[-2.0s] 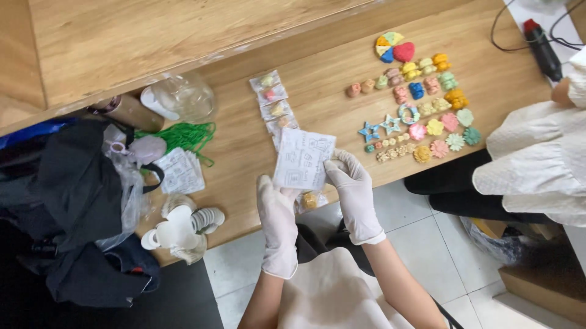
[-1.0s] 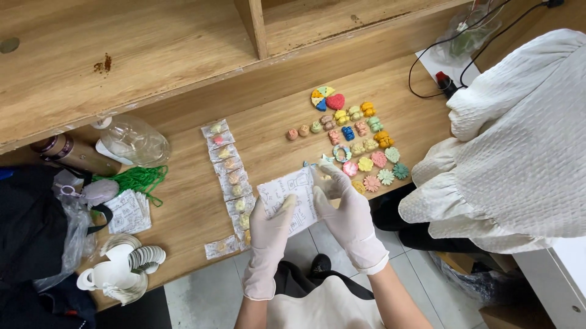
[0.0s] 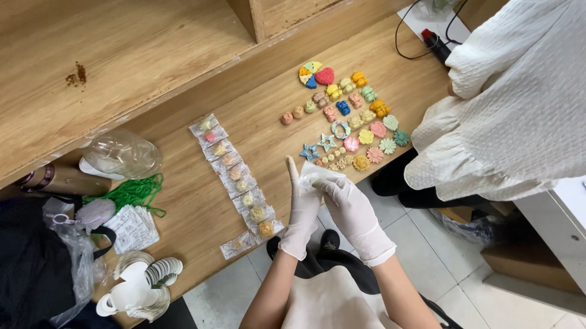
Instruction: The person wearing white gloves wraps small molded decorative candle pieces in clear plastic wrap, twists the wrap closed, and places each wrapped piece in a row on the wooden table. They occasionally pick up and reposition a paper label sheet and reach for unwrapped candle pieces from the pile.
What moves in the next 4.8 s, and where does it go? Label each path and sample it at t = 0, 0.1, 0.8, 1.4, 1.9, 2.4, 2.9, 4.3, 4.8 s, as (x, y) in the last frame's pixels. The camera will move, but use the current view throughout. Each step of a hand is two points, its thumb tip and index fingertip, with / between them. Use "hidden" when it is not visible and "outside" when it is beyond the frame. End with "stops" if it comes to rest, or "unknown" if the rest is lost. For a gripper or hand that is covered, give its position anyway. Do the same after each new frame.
printed clear plastic bag: (316, 177) (313, 182) (317, 195) (312, 192) (314, 198) (280, 194) (277, 187) (282, 172) (289, 195)
small beige flower candle: (323, 167) (323, 167) (323, 167) (323, 167) (323, 167) (326, 169) (317, 181) (279, 167) (292, 179)
left hand: (321, 187)/(288, 160) (319, 189)/(294, 163) (311, 181)/(309, 157) (313, 189)/(293, 160) (298, 180)/(317, 185) (258, 188)/(274, 183) (255, 183)/(266, 173) (264, 165)/(269, 148) (280, 174)/(295, 162)
right hand: (325, 197)/(317, 183) (328, 194)/(320, 181) (323, 193)/(325, 185) (321, 187)/(324, 184) (322, 194)/(322, 187) (326, 176)/(327, 162) (318, 190)/(320, 180) (285, 199)/(282, 176) (306, 198)/(304, 175)

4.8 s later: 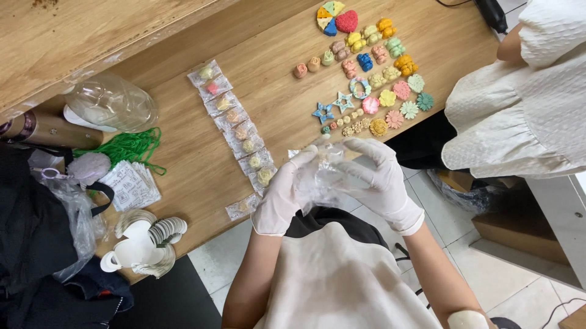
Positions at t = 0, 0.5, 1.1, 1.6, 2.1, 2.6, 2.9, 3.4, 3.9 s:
printed clear plastic bag: (320, 175) (326, 171) (326, 165) (323, 158) (326, 170) (328, 164) (314, 166) (297, 158) (297, 162)
small beige flower candle: (324, 157) hidden hidden hidden hidden hidden (316, 169) (297, 158) (298, 162)
left hand: (310, 151)/(326, 137) (315, 163)/(317, 151) (300, 152)/(312, 142) (316, 162)/(321, 153) (308, 162)/(322, 149) (324, 170)/(329, 159) (306, 162)/(304, 143) (289, 159)/(279, 138) (287, 160)/(278, 142)
right hand: (340, 181)/(345, 157) (347, 160)/(347, 158) (347, 144)/(343, 133) (339, 151)/(338, 141) (350, 165)/(344, 156) (340, 161)/(338, 138) (327, 161)/(327, 145) (313, 152)/(316, 141) (314, 152)/(319, 147)

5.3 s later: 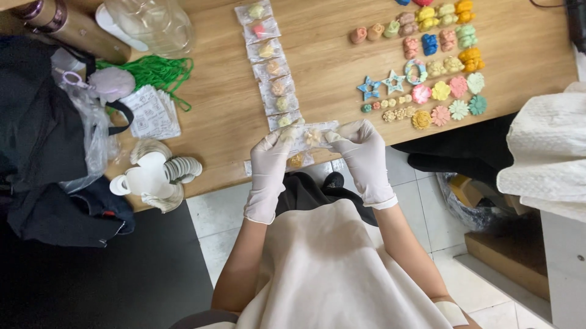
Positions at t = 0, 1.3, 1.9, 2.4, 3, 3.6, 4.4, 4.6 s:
printed clear plastic bag: (311, 137) (267, 147) (264, 148) (258, 148) (254, 149) (250, 156) stops
small beige flower candle: (312, 137) (264, 149) (261, 150) hidden hidden (252, 157) stops
printed clear plastic bag: (150, 113) (150, 113) (150, 113) (150, 113) (150, 113) (150, 113) (137, 106) (134, 110)
left hand: (292, 132)/(294, 123) (253, 144)/(256, 140) (250, 147)/(249, 138) (261, 166)/(258, 147) (257, 170)/(250, 147) (172, 124)/(146, 117) (157, 113)/(153, 115) (147, 105)/(150, 106)
right hand: (329, 136)/(338, 133) (343, 135)/(346, 125) (344, 137)/(346, 127) (347, 140)/(348, 131) (349, 145)/(349, 136) (331, 148)/(329, 140) (346, 145)/(342, 137) (352, 144)/(348, 136)

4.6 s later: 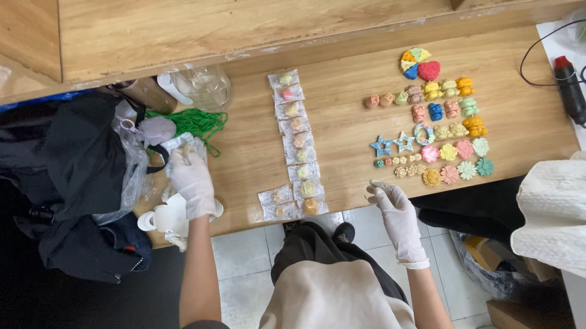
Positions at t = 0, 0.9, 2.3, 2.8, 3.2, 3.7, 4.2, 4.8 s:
printed clear plastic bag: (180, 152) (441, 224) (479, 187) (459, 166) (443, 176) (442, 179) (431, 181) (413, 193)
left hand: (192, 148)/(194, 149) (412, 197)/(409, 209) (462, 187)/(454, 159) (439, 163)/(426, 138) (430, 162)/(431, 139) (423, 157)/(427, 124) (419, 189)/(396, 143) (396, 167)/(403, 174)
right hand: (376, 190)/(372, 182) (469, 214)/(472, 203) (485, 225)/(492, 208) (448, 188)/(454, 182) (443, 182)/(451, 173) (438, 184)/(445, 173) (435, 189)/(441, 183) (426, 198)/(430, 194)

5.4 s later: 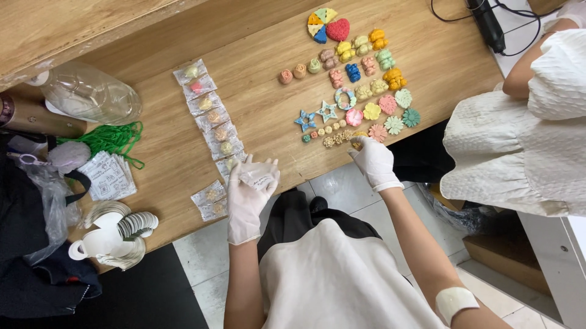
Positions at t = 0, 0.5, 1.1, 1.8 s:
printed clear plastic bag: (257, 175) (250, 193) (265, 166) (255, 159)
small beige flower candle: (329, 142) (334, 141) (329, 161) (194, 185)
left hand: (238, 163)/(251, 155) (223, 186)/(247, 168) (239, 160)/(253, 139) (237, 157)/(260, 122)
right hand: (347, 151)/(353, 140) (328, 147)/(333, 136) (322, 168)/(326, 150) (278, 189)/(278, 170)

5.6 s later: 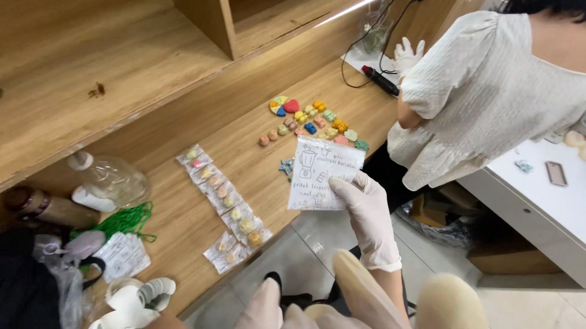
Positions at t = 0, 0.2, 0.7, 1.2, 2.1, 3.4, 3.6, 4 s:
printed clear plastic bag: (325, 174) (316, 221) (306, 255) (306, 269) (301, 246) (311, 235) (313, 237) (313, 231)
left hand: outside/(303, 300) (317, 276)/(296, 207) (291, 253)/(279, 208) (282, 252)/(293, 244) (286, 232)/(291, 226) (308, 230)/(311, 210) (304, 231)/(311, 212) (284, 228)/(305, 220)
right hand: (336, 187)/(333, 180) (328, 221)/(322, 210) (318, 254)/(313, 241) (329, 243)/(327, 222) (325, 230)/(327, 201) (327, 237)/(322, 228) (331, 238)/(322, 230) (327, 247)/(321, 221)

